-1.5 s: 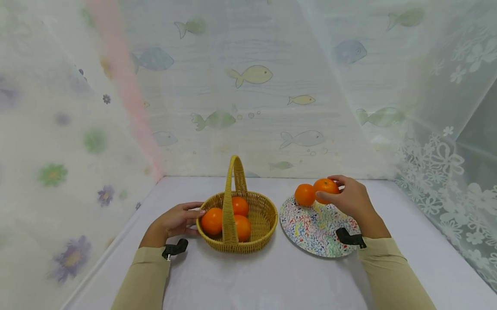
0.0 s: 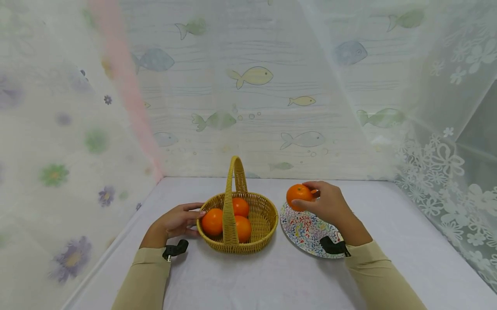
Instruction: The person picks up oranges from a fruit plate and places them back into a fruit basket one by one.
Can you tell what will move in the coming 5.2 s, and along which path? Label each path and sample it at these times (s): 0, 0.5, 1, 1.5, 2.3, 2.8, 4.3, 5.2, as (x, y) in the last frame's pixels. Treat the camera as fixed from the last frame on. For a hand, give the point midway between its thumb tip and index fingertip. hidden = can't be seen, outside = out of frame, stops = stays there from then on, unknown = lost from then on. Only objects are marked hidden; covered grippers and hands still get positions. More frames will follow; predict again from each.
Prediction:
orange: (300, 197) (287, 203) (278, 204) (269, 209) (261, 218) (261, 219) stops
right hand: (295, 194) (284, 200) (275, 201) (266, 207) (259, 215) (260, 215) (270, 207) (291, 193)

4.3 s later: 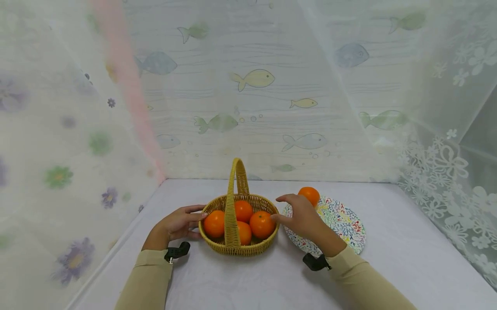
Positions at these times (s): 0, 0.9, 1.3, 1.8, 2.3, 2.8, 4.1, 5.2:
orange: (308, 197) (307, 196) (307, 197) (307, 197) (304, 196) (296, 194) (257, 201) (247, 207)
right hand: (272, 209) (293, 195) (296, 193) (299, 195) (298, 193) (291, 191) (254, 200) (245, 207)

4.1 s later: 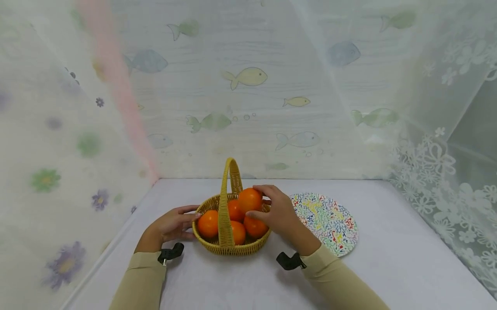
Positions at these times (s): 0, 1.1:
orange: (250, 201) (240, 207)
right hand: (247, 200) (239, 207)

